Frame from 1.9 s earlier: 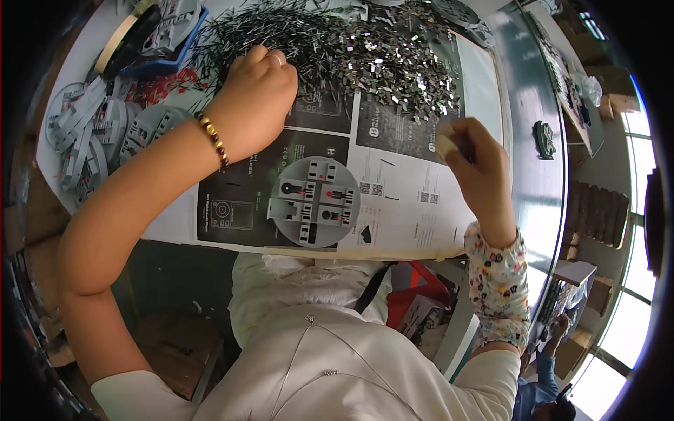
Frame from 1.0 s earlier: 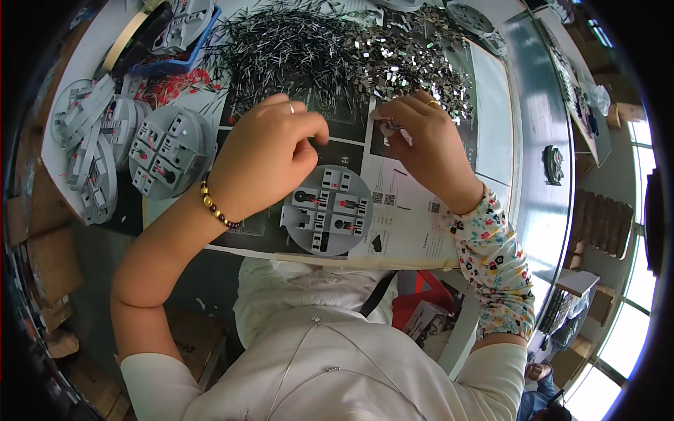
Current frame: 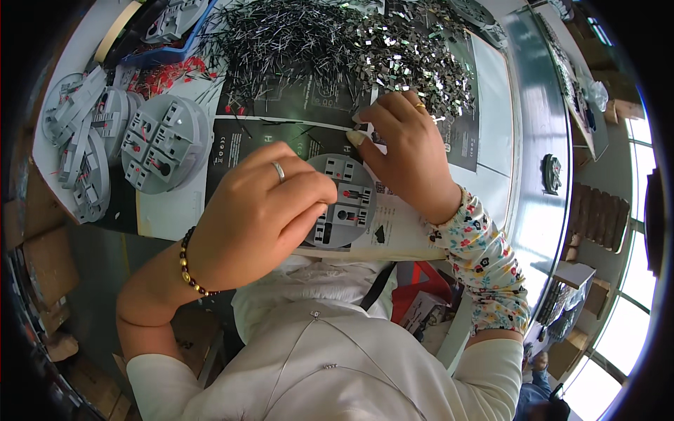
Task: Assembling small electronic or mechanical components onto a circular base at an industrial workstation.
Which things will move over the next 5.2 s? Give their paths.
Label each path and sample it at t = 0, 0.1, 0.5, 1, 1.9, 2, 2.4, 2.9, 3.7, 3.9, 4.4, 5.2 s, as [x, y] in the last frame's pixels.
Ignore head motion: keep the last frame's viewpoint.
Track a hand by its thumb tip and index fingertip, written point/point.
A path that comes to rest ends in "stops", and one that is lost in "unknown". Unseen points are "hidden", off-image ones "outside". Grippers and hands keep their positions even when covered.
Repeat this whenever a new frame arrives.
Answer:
round gray plastic base: [333, 201] [333, 201] [333, 201] [333, 201] [349, 202] [350, 202] [350, 201] [350, 202] [341, 201] [342, 202] [343, 201] [336, 200]
small purple-handled screwdriver: [376, 138] [382, 142] [420, 195] [422, 238] [412, 217] [410, 216] [407, 211] [407, 205] [387, 229] [375, 235] [400, 226] [369, 219]
left hand: [314, 199]/[326, 201] [315, 205]/[324, 209] [331, 214]/[341, 214] [329, 208]/[342, 210] [335, 208]/[347, 206] [337, 207]/[349, 205] [338, 207]/[350, 208] [345, 211]/[351, 210] [348, 209]/[354, 208] [349, 211]/[356, 210] [347, 214]/[353, 209] [334, 246]/[360, 217]
right hand: [368, 134]/[363, 117] [369, 136]/[361, 119] [415, 184]/[403, 170] [411, 225]/[403, 214] [389, 223]/[384, 210] [387, 221]/[382, 209] [385, 217]/[380, 209] [382, 214]/[380, 211] [383, 220]/[377, 217] [387, 226]/[375, 223] [386, 206]/[377, 205] [411, 186]/[400, 228]

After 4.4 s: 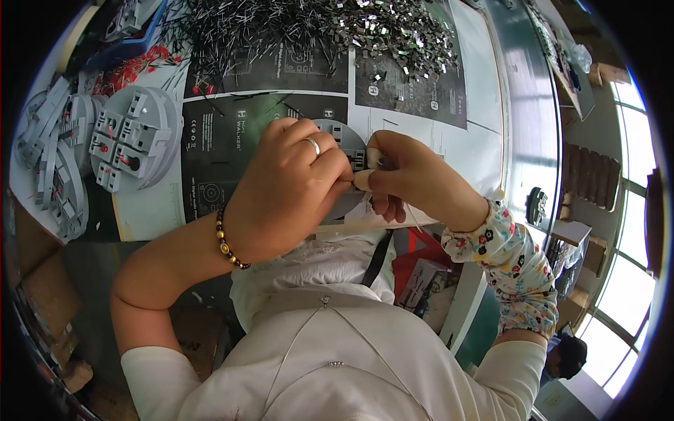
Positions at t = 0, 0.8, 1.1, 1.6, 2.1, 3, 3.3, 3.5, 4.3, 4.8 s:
round gray plastic base: [331, 168] [324, 169] [321, 170] [327, 168] [543, 176] [560, 213] stops
round gray plastic base: [536, 205] [536, 205] [536, 205] [536, 205] [536, 205] [418, 147] [326, 159] [325, 154] [322, 155] [318, 145]
small purple-handled screwdriver: [394, 192] [363, 184] [375, 195] [491, 184] hidden hidden hidden hidden [431, 168] [423, 185]
left hand: [336, 185]/[342, 179] [326, 221]/[351, 186] [324, 221]/[350, 185] [330, 230]/[350, 195] [419, 222]/[439, 200] [398, 175]/[372, 108] [300, 172]/[303, 114] [301, 147]/[312, 98] [343, 170]/[357, 151] [325, 167]/[330, 161]
right hand: [377, 173]/[367, 172] [405, 143]/[399, 190] [419, 189]/[427, 220] [425, 185]/[423, 158] [560, 181]/[553, 181] [422, 203]/[433, 181] [412, 122]/[401, 106] [411, 114]/[401, 96] [389, 179]/[391, 166] [358, 215]/[352, 207]

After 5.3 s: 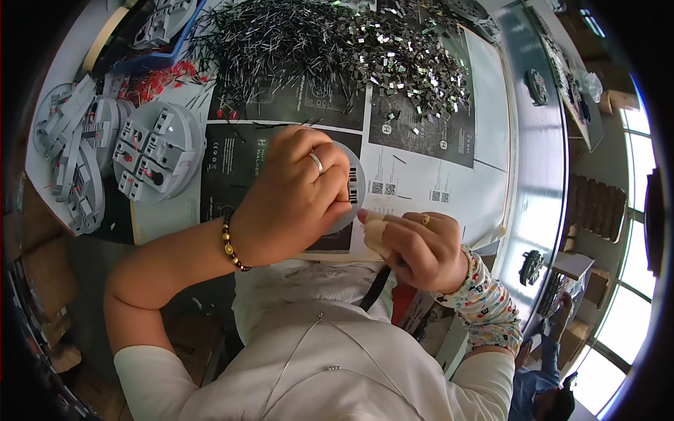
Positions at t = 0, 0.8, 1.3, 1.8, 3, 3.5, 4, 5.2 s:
round gray plastic base: [324, 187] [324, 186] [329, 189] [332, 192] [337, 194] [334, 192] stops
small purple-handled screwdriver: [398, 256] [404, 225] [409, 223] [405, 222] hidden hidden [418, 197] hidden
left hand: [341, 199]/[338, 199] [342, 197]/[339, 199] [345, 195]/[343, 194] [345, 194]/[345, 193] [350, 203]/[350, 203] [350, 203]/[350, 200] [289, 115]/[287, 109] [334, 205]/[338, 203]
right hand: [374, 236]/[369, 226] [375, 211]/[374, 197] [380, 214]/[374, 196] [377, 208]/[373, 198] [382, 216]/[376, 209] [381, 206]/[380, 201] [398, 212]/[394, 191] [396, 176]/[388, 167]

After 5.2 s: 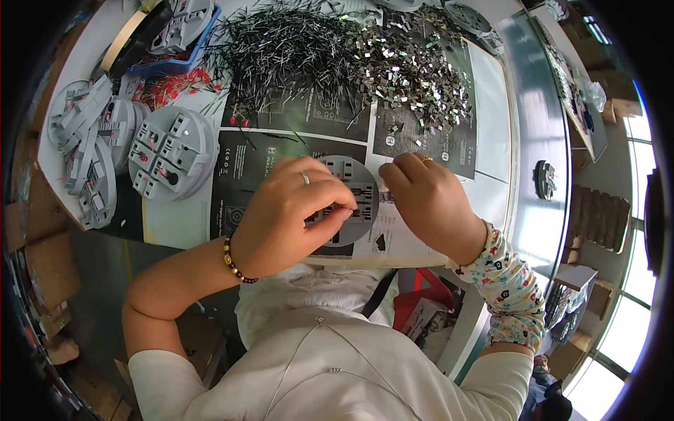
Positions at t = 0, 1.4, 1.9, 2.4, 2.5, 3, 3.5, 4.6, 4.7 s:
small purple-handled screwdriver: hidden [394, 200] [393, 201] [395, 194] [395, 201] [393, 201] [391, 201] [366, 208] [373, 213]
left hand: [339, 213]/[342, 210] [334, 210]/[343, 209] [341, 210]/[348, 207] [348, 207]/[351, 207] [348, 206]/[351, 206] [346, 219]/[349, 213] [346, 220]/[347, 215] [342, 246]/[360, 216] [343, 245]/[361, 215]
right hand: [399, 187]/[391, 179] [384, 215]/[377, 215] [377, 214]/[373, 211] [380, 211]/[377, 206] [383, 210]/[379, 201] [378, 220]/[371, 210] [373, 219]/[373, 207] [415, 168]/[393, 208] [416, 170]/[393, 211]

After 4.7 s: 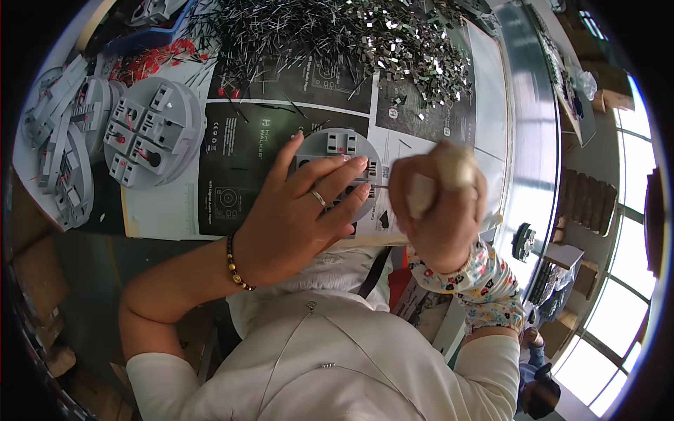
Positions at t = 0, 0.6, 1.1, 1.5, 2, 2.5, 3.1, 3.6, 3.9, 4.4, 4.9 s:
round gray plastic base: [336, 177] [331, 179] [612, 230] [554, 244] stops
round gray plastic base: [522, 242] [522, 242] [522, 242] [527, 263] [419, 166] [317, 167] [331, 173] [329, 167] [328, 168] [334, 172] [337, 172]
small purple-handled screwdriver: [388, 187] hidden hidden hidden hidden hidden [429, 159] [451, 186] [433, 202] [418, 212] [400, 224]
left hand: [342, 223]/[363, 190] [344, 230]/[360, 191] [405, 231]/[429, 203] [403, 236]/[420, 220] [437, 219]/[420, 142] [305, 167]/[331, 112] [363, 171]/[380, 150] [338, 170]/[342, 169] [349, 183]/[349, 181] stops
right hand: [436, 142]/[407, 186] [462, 206]/[431, 195] [564, 190]/[554, 189] [510, 285]/[517, 273] [449, 239]/[458, 229] [422, 130]/[417, 115] [389, 173]/[389, 151] [389, 204]/[386, 192] [373, 227]/[367, 217] [381, 214]/[375, 204] [383, 193]/[380, 186]

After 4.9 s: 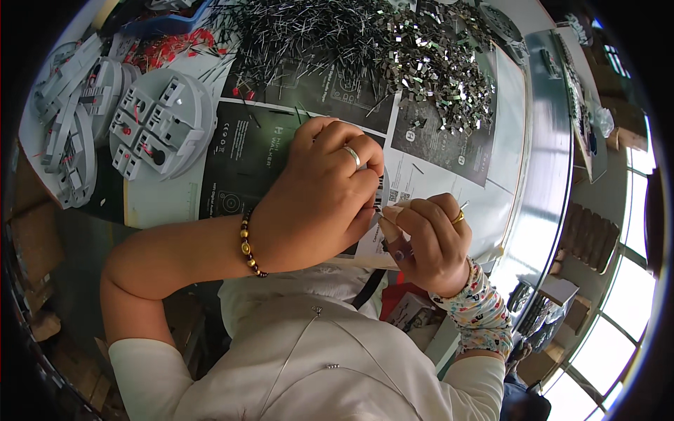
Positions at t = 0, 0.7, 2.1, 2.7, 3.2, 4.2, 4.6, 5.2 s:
small purple-handled screwdriver: [402, 250] [408, 253] hidden [407, 197] [444, 145] [426, 187] [427, 184] [426, 206]
left hand: [359, 205]/[358, 206] [362, 203]/[361, 204] [363, 200]/[364, 200] [312, 127]/[314, 126] [307, 107]/[298, 106] [323, 102]/[327, 99] [306, 116]/[305, 116] [376, 183]/[387, 176]
right hand: [389, 216]/[388, 211] [391, 220]/[390, 215] [394, 219]/[384, 212] [395, 220]/[394, 208] [439, 141]/[429, 124] [431, 188]/[427, 178] [405, 186]/[396, 173] [400, 210]/[395, 201]

